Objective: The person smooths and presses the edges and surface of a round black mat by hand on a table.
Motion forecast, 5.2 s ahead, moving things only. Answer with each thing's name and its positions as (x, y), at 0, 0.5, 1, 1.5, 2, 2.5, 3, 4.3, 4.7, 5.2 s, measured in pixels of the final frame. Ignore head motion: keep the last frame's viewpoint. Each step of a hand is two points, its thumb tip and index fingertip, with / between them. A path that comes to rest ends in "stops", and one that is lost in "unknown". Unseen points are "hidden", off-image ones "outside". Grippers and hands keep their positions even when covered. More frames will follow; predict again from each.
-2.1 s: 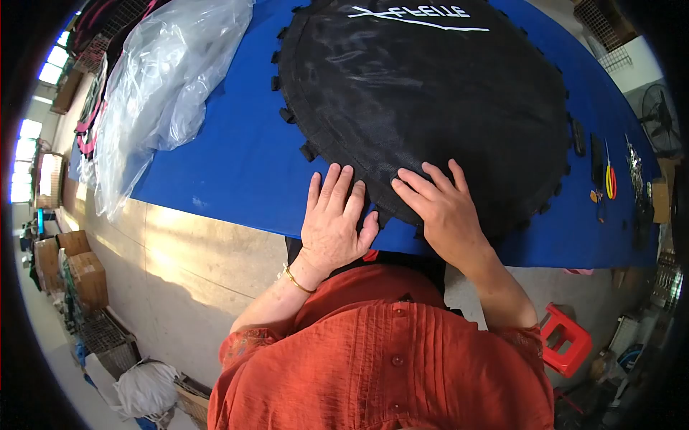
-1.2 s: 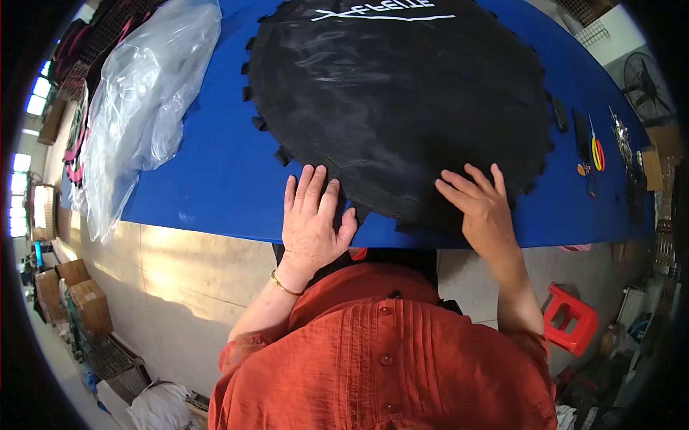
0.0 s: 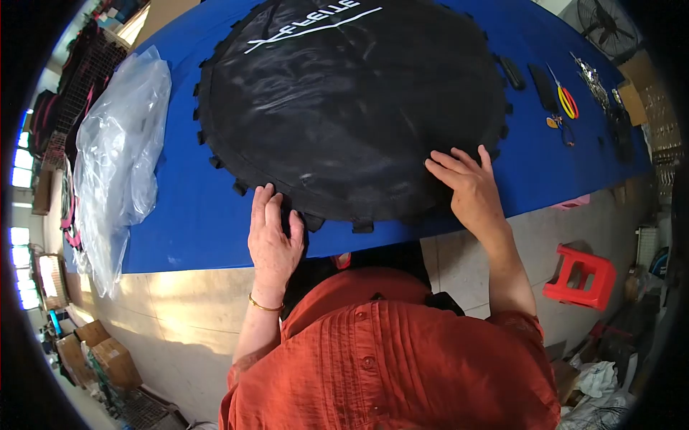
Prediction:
round black mat with white logo and edge loops: (351, 97) (346, 94) (334, 95) (332, 96) (340, 91) (345, 86) (341, 83) (320, 87) (322, 87) (328, 86)
left hand: (290, 213)/(279, 194) (244, 195)/(241, 178) (302, 209)/(260, 183) (301, 211)/(264, 187) stops
right hand: (457, 178)/(431, 163) (397, 203)/(367, 193) (377, 202)/(346, 192) (304, 190)/(273, 173) (351, 182)/(318, 163) (429, 156)/(395, 136) (383, 91)/(349, 77) (344, 90)/(316, 72) (392, 95)/(377, 72) (445, 106)/(436, 79)

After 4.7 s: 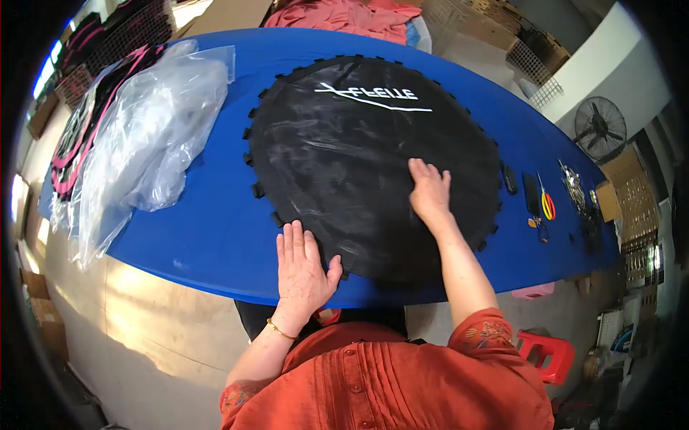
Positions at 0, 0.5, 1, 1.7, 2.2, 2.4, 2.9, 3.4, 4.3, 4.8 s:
right hand: (419, 183)/(413, 161) (456, 201)/(453, 178) (415, 182)/(407, 157) (333, 168)/(317, 144) (299, 172)/(278, 152) (322, 173)/(299, 152) (412, 179)/(393, 154) (416, 160)/(402, 136) (363, 130)/(355, 113) (450, 149)/(447, 133)

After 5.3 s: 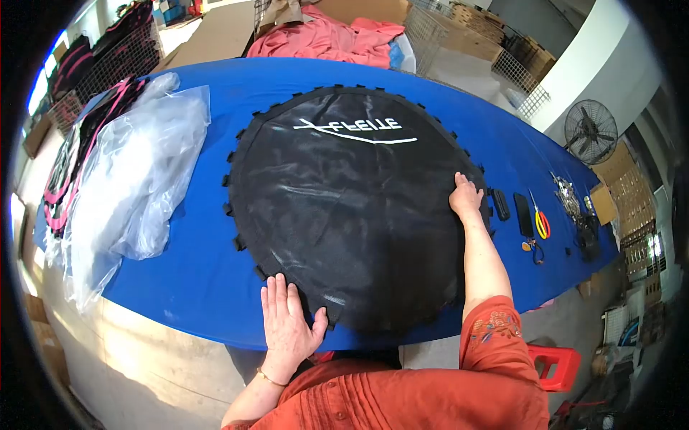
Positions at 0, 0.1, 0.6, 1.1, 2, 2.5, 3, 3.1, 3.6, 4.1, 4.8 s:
round black mat with white logo and edge loops: (358, 204) (359, 203) (354, 207) (345, 216) (341, 216) (348, 221) (359, 221) (360, 220) (367, 216) (376, 216) (370, 220)
right hand: (458, 191)/(458, 172) (453, 189)/(451, 171) (401, 195)/(389, 174) (329, 262)/(296, 250) (343, 280)/(312, 269) (353, 286)/(318, 277) (366, 298)/(336, 286) (375, 296)/(346, 282) (429, 274)/(406, 253) (418, 261)/(398, 239) (420, 302)/(392, 290)

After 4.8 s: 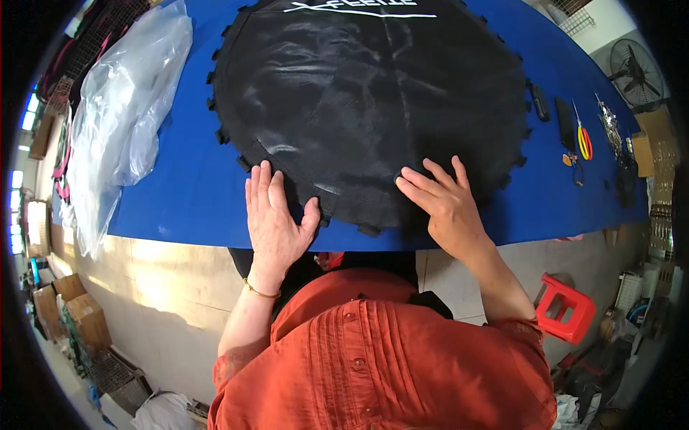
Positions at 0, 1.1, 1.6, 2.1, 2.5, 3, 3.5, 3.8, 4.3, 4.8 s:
round black mat with white logo and edge loops: (371, 90) (356, 95) (353, 98) (339, 104) (346, 95) (343, 100) (346, 93) stops
left hand: (308, 201)/(277, 170) (308, 200)/(282, 173) (303, 199)/(284, 175) outside outside/(381, 417) (274, 189)/(268, 172) (285, 197)/(277, 175) (279, 193)/(276, 171) (264, 154)/(234, 136) (299, 183)/(252, 148)
right hand: (437, 199)/(401, 180) (384, 197)/(346, 185) (356, 189)/(319, 175) (350, 182)/(313, 175) (348, 187)/(315, 175) (357, 184)/(316, 174) (313, 154)/(276, 142) (346, 166)/(308, 155) (407, 185)/(369, 173) (369, 180)/(327, 172)

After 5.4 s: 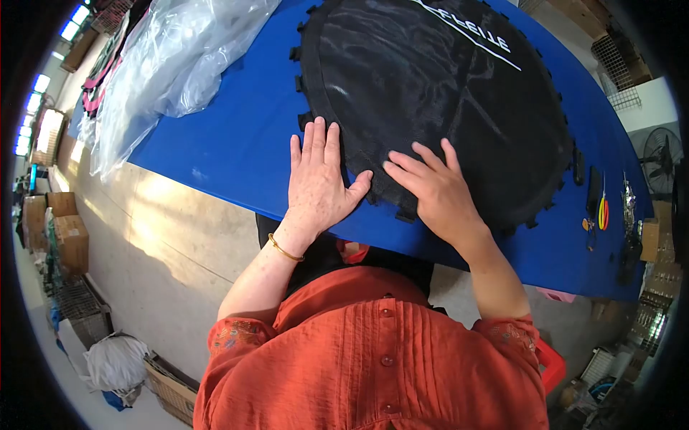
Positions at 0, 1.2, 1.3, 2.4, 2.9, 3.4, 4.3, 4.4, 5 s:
right hand: (423, 182)/(390, 163) (420, 181)/(389, 164) (422, 180)/(390, 163) (471, 213)/(445, 194) (450, 204)/(423, 186) (431, 192)/(403, 174) (469, 207)/(442, 188) (477, 212)/(452, 193) (437, 198)/(409, 177)

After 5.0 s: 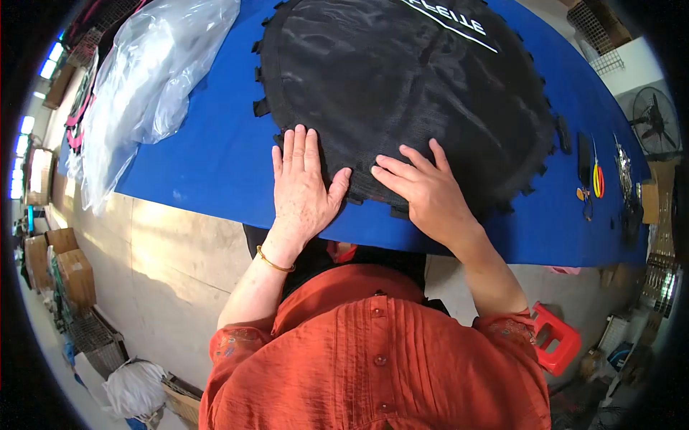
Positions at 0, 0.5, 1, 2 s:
right hand: (411, 187)/(378, 170) (385, 174)/(349, 155) (358, 147)/(324, 126) (323, 101)/(297, 82)

